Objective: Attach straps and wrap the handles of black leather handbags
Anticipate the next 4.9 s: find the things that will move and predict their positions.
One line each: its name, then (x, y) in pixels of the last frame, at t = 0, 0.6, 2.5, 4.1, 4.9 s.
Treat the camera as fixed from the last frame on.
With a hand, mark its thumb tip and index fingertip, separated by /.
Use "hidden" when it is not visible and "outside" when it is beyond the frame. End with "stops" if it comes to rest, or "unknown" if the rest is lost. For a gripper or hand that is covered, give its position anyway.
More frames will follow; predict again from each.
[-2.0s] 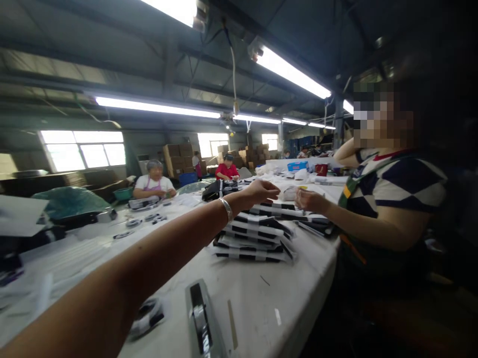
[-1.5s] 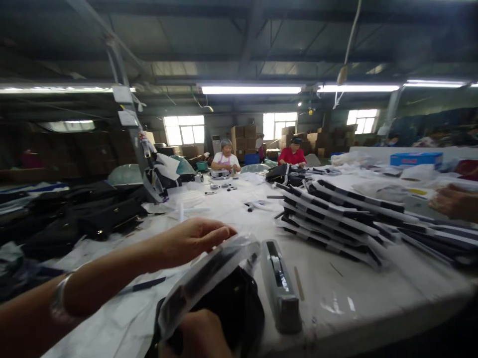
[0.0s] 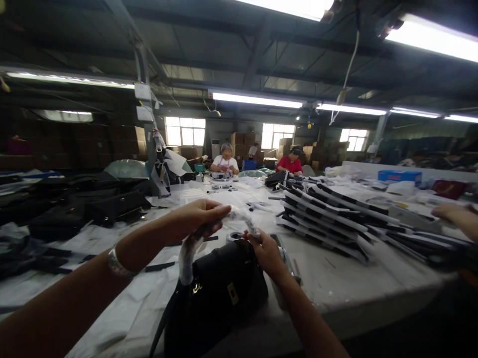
black leather handbag: (218, 293) (216, 298) (219, 268) stops
translucent strap sleeve: hidden hidden (170, 269) (161, 286) (156, 294)
left hand: (229, 206)/(219, 222) (193, 226)/(204, 220) (203, 297)/(204, 282) (176, 260)/(176, 270) (158, 279)/(161, 281)

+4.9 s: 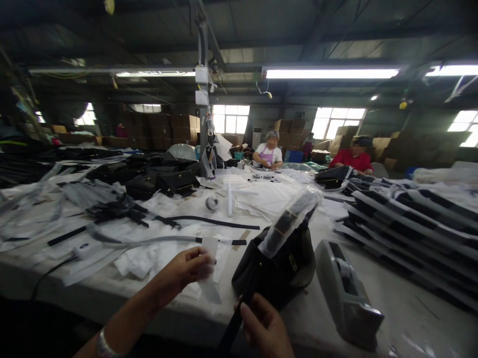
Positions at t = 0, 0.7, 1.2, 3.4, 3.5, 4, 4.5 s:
translucent strap sleeve: (210, 271) (198, 330) (200, 336) (247, 282) (246, 288) (241, 284) (248, 277)
left hand: (210, 255)/(212, 258) (207, 327)/(199, 330) (208, 337)/(201, 336) (241, 277)/(238, 276) (247, 282)/(245, 283) (247, 276)/(247, 274) (245, 280)/(249, 273)
right hand: (242, 304)/(237, 302) (246, 293)/(244, 287) (245, 290)/(243, 284) (253, 272)/(251, 285) (255, 272)/(251, 283) (254, 267)/(249, 281) (257, 270)/(250, 289)

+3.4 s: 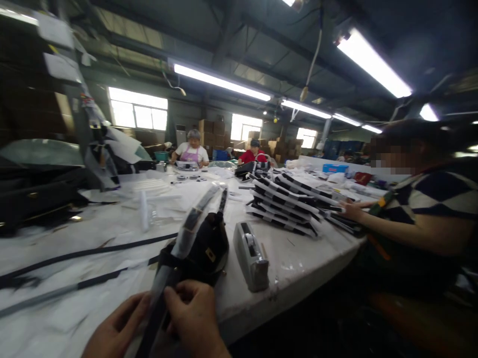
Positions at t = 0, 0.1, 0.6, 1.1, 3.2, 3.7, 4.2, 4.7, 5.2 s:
black leather handbag: (198, 257) (198, 259) (194, 258) (193, 259) hidden (192, 268) (195, 264) (191, 263) (190, 264)
piece of clear tape: hidden hidden hidden hidden hidden (263, 278) (170, 311) (165, 297) hidden
left hand: (152, 300)/(153, 300) (157, 302)/(159, 304) (158, 295)/(161, 292) (154, 301)/(161, 290) unknown
right hand: (165, 286)/(165, 301) (165, 286)/(165, 299) (164, 280)/(162, 299) (167, 282)/(164, 307) (263, 246)/(258, 250) (265, 281)/(264, 285) (172, 310)/(168, 323) (164, 291)/(167, 312) (173, 310)/(157, 333)

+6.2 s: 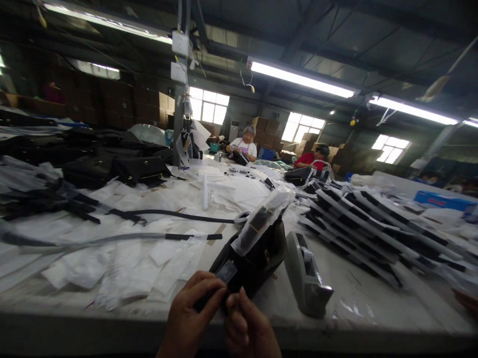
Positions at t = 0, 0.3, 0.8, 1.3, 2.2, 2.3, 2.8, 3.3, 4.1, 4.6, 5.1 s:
black leather handbag: (252, 259) (252, 258) (251, 257) (251, 260) (252, 257) (251, 256) (253, 255) (257, 249) (257, 255) (257, 258) (259, 253)
translucent strap sleeve: (224, 275) (220, 280) (218, 281) (218, 282) (222, 279) (221, 278) (221, 278) (225, 273) (225, 284) (225, 290) (224, 305)
piece of clear tape: hidden hidden hidden (233, 307) (226, 280) hidden hidden hidden hidden hidden hidden
left hand: (223, 289)/(226, 291) (224, 291)/(219, 267) (223, 292)/(219, 269) (224, 296)/(219, 269) (223, 280)/(221, 274) (225, 281)/(221, 277) (223, 282)/(222, 281) (224, 261)/(216, 287) (230, 269)/(218, 297) (228, 277)/(221, 308) (227, 286)/(228, 313)
right hand: (243, 289)/(227, 302) (239, 293)/(233, 309) (239, 285)/(239, 273) (237, 306)/(231, 306) (228, 281)/(224, 289) (227, 277)/(224, 284) (228, 271)/(229, 292) (227, 268)/(225, 286) (226, 282)/(221, 296) (227, 285)/(222, 302) (233, 267)/(220, 275)

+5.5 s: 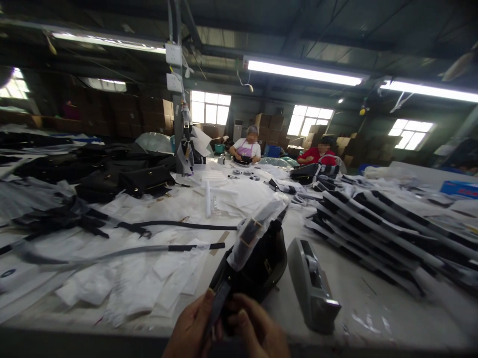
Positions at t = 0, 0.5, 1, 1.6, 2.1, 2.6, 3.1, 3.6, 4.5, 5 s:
black leather handbag: (250, 268) (257, 279) (254, 277) (232, 246) (244, 254) (242, 252) (243, 253) (242, 252) (244, 252) (245, 255)
translucent strap sleeve: (217, 306) (225, 295) (233, 309) hidden hidden hidden hidden hidden hidden hidden
translucent strap sleeve: hidden hidden hidden hidden hidden (195, 275) (198, 270) (187, 281) (180, 304) (163, 357)
left hand: (213, 289)/(221, 323) (231, 291)/(229, 305) (227, 291)/(235, 309) (208, 273)/(206, 253) (234, 298)/(234, 302) (229, 309)/(235, 315) (196, 260)/(195, 258) (191, 261)/(195, 256) (191, 280)/(187, 289) (188, 331)/(180, 330)
right hand: (241, 309)/(233, 296) (297, 199)/(277, 203) (268, 154)/(261, 169) (250, 163)/(251, 159) (244, 199)/(235, 169) (229, 293)/(225, 304) (234, 289)/(224, 302) (231, 293)/(222, 296) (231, 290)/(223, 291) (233, 279)/(231, 274)

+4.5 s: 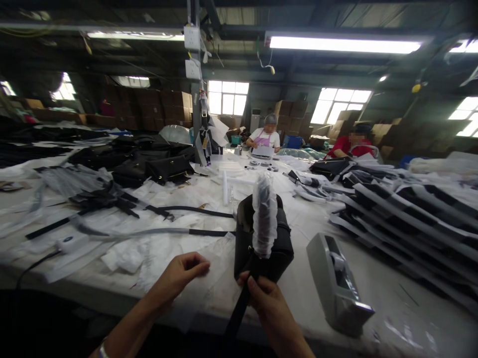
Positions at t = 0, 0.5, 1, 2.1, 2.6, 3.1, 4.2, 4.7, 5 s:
translucent strap sleeve: (200, 283) (186, 328) (199, 325) (239, 297) (246, 277) (243, 299) (250, 279) stops
piece of clear tape: hidden hidden hidden hidden hidden hidden hidden (343, 323) (264, 294)
left hand: (211, 263)/(207, 271) (208, 309)/(200, 307) (215, 300)/(216, 305) (247, 275)/(248, 277) (243, 286)/(254, 275) (229, 321)/(237, 316) (253, 291)/(244, 284) (252, 289)/(244, 282) (254, 289)/(248, 281)
right hand: (249, 277)/(241, 277) (252, 267)/(249, 262) (241, 271)/(236, 266) (252, 269)/(251, 284) (253, 266)/(248, 289) (255, 267)/(259, 293) (385, 293)/(363, 292) (346, 325)/(341, 324) (267, 290)/(263, 304)

